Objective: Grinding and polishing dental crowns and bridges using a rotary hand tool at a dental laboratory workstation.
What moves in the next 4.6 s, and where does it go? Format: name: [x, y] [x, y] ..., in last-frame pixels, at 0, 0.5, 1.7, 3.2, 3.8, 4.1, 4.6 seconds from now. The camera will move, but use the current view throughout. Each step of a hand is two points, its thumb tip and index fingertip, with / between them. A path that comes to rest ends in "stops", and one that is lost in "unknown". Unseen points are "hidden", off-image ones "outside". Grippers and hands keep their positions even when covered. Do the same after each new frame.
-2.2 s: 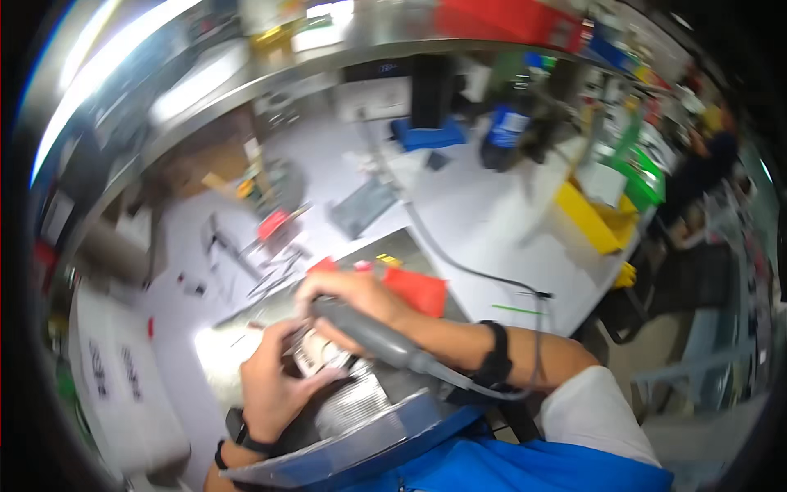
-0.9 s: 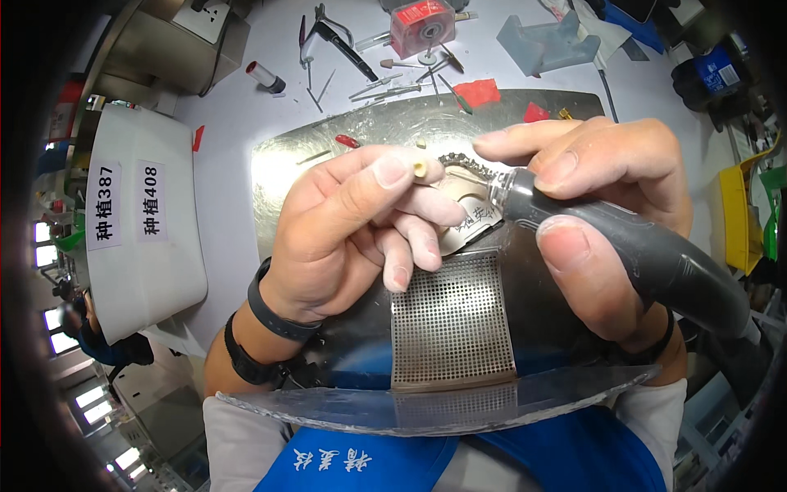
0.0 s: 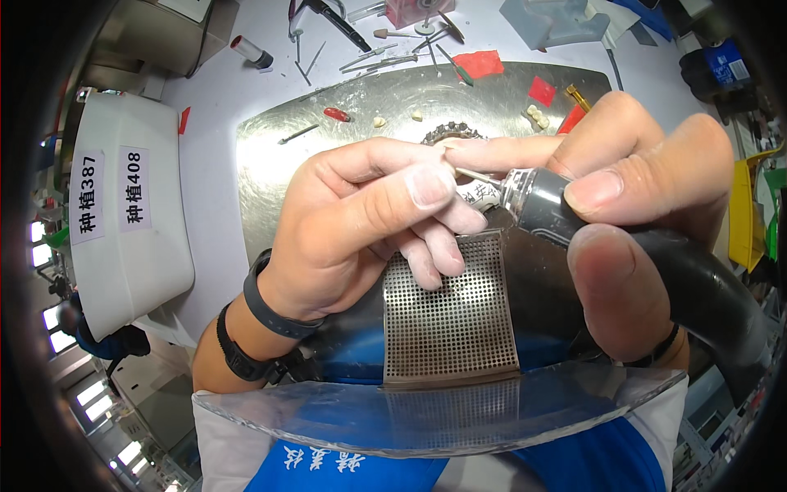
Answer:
gray rotary handpiece: [646, 258] [664, 281] [640, 280] [643, 269] [630, 281] [633, 279] [647, 245]
small ivory dental crown: [444, 156] [454, 193] [459, 191] [456, 203] [461, 211] [463, 211] [454, 196]
left hand: [413, 169]/[459, 166] [426, 215]/[448, 163] [443, 214]/[460, 169] [437, 225]/[442, 181] [446, 231]/[448, 185] [452, 233]/[455, 183] [427, 210]/[444, 178]
right hand: [584, 285]/[607, 165] [577, 286]/[612, 198] [556, 279]/[587, 234] [581, 254]/[601, 194] [526, 261]/[556, 225] [547, 252]/[574, 220] [586, 239]/[596, 176]

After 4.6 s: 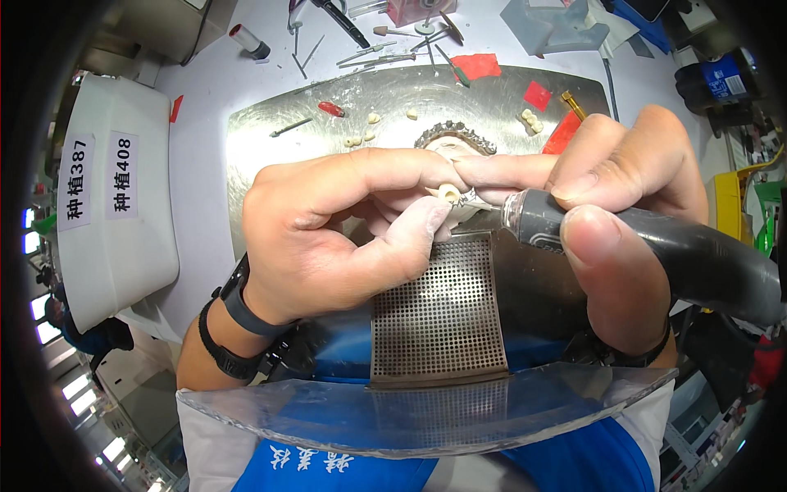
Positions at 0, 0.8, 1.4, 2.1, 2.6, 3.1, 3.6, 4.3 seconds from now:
gray rotary handpiece: [646, 246] [648, 264] [631, 295] [637, 277] [650, 265] [643, 269] [641, 258] [594, 237]
left hand: [422, 206]/[440, 175] [420, 188]/[447, 159] [442, 227]/[449, 184] [440, 233]/[456, 194] [433, 196]/[457, 182] [430, 204]/[458, 187] [432, 218]/[454, 185] [432, 223]/[459, 181]
right hand: [588, 238]/[598, 178] [608, 277]/[612, 213] [544, 254]/[572, 224] [552, 229]/[572, 199] [577, 265]/[599, 205] [545, 236]/[568, 200] [542, 235]/[558, 205] [491, 202]/[489, 179]

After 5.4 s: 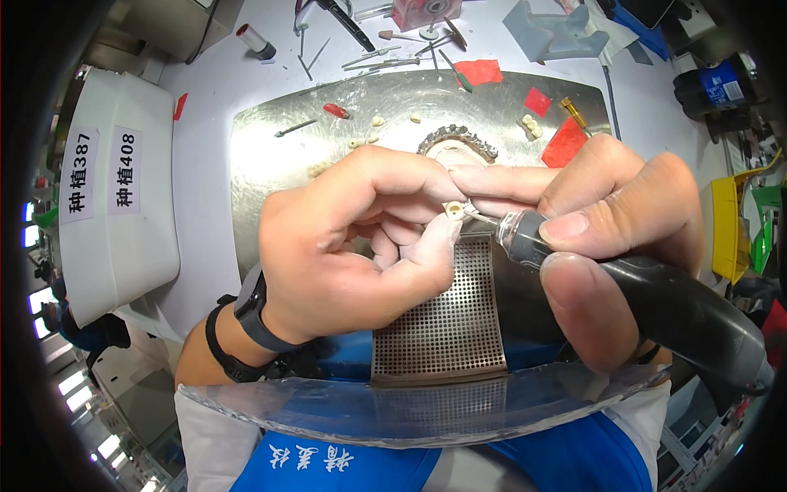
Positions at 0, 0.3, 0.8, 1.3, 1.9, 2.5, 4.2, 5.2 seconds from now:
gray rotary handpiece: [639, 289] [630, 288] [636, 265] [636, 271] [599, 242] [662, 183] [572, 170] [583, 193]
small ivory dental crown: [454, 210] [455, 215] [459, 224] [454, 222] hidden hidden [460, 128] [492, 136]
plaster dental model with metal framework: [457, 160] [457, 160] [457, 160] [457, 160] [457, 160] [457, 160] [446, 175] [452, 176]
left hand: [428, 233]/[431, 193] [443, 220]/[448, 193] [437, 234]/[457, 206] [437, 228]/[450, 203] [439, 232]/[457, 203] [415, 147]/[431, 124] [445, 236]/[452, 109] [441, 240]/[455, 115]
right hand: [546, 273]/[569, 223] [546, 272]/[564, 236] [532, 248]/[550, 219] [537, 255]/[549, 224] [476, 235]/[512, 187] [573, 120]/[584, 89] [477, 145]/[486, 102] [512, 159]/[505, 124]

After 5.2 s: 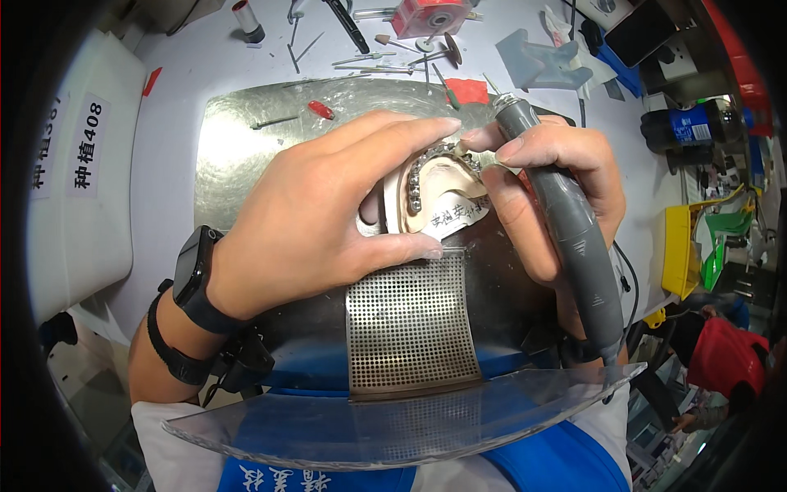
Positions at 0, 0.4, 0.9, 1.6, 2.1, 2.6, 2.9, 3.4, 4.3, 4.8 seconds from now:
gray rotary handpiece: [567, 219] [568, 214] [567, 216] [575, 200] [569, 201] [580, 200] [574, 203] [572, 201] [566, 206] [568, 198]
right hand: [500, 181]/[506, 150] [504, 182]/[502, 148] [503, 174]/[498, 143] [482, 146]/[498, 110] [483, 143]/[490, 115] [501, 145]/[498, 120] [501, 147]/[498, 125] [498, 144]/[497, 120] [474, 147]/[488, 116] [475, 148]/[486, 117]

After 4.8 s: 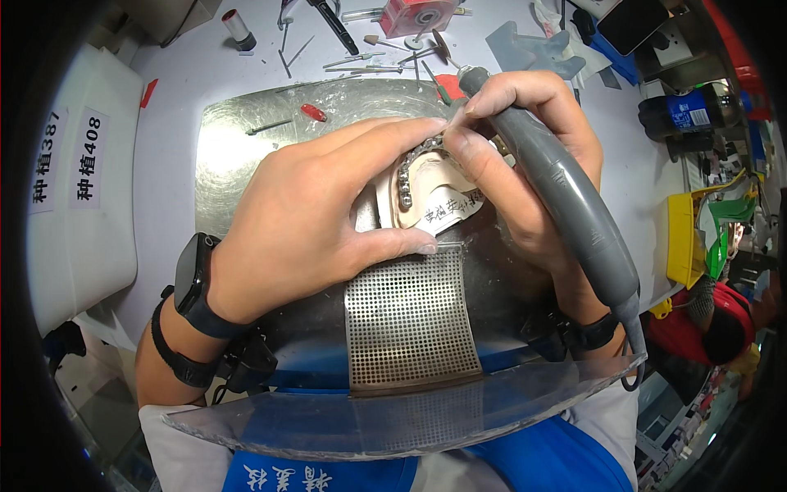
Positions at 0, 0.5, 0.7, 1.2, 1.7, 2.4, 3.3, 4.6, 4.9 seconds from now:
gray rotary handpiece: [562, 188] [561, 189] [570, 193] [569, 200] [569, 205] [570, 205] [573, 203] [561, 200] [560, 198]
left hand: [418, 250]/[443, 125] [418, 251]/[441, 122] [422, 251]/[449, 121] [414, 254]/[442, 135] [412, 254]/[431, 132] [412, 249]/[429, 132] [413, 245]/[438, 133] [420, 251]/[436, 97] [417, 250]/[436, 104]
right hand: [466, 141]/[474, 110] [472, 142]/[474, 115] [485, 141]/[485, 119] [486, 151]/[486, 122] [492, 150]/[489, 127] [489, 151]/[486, 126] [488, 151]/[489, 127] [466, 143]/[479, 110] [467, 145]/[479, 109]

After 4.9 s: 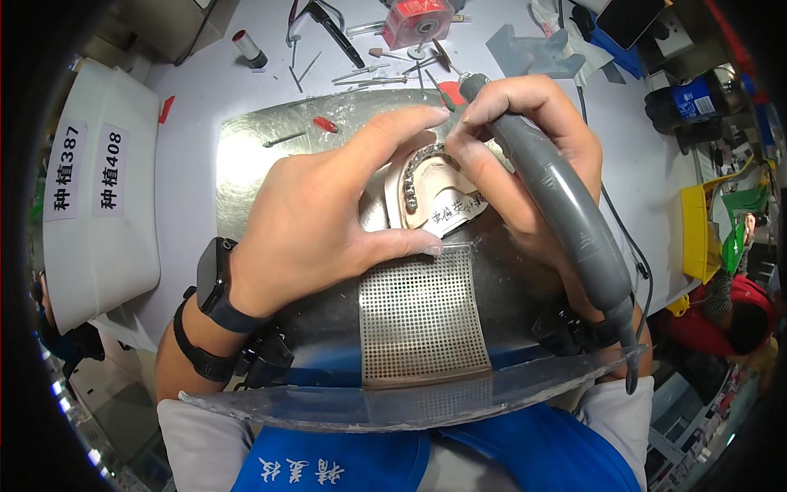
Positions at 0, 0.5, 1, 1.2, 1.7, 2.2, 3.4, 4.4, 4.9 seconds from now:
gray rotary handpiece: [561, 194] [579, 201] [580, 196] [577, 196] [583, 185] [585, 196] [580, 237] [612, 230] [623, 257]
small ivory dental crown: hidden hidden hidden hidden hidden [393, 133] [468, 206] [454, 210] [463, 214]
left hand: [428, 252]/[437, 112] [430, 252]/[457, 138] [426, 252]/[456, 139] [431, 253]/[458, 135] [435, 132]/[434, 116] [347, 114]/[417, 137] [444, 224]/[434, 157] [432, 223]/[449, 178] [437, 223]/[431, 134]
right hand: [468, 148]/[476, 113] [496, 144]/[494, 125] [493, 146]/[491, 128] [493, 147]/[492, 129] [509, 130]/[506, 111] [508, 147]/[514, 130] [487, 212]/[538, 197] [592, 284]/[559, 201] [600, 271]/[581, 213]

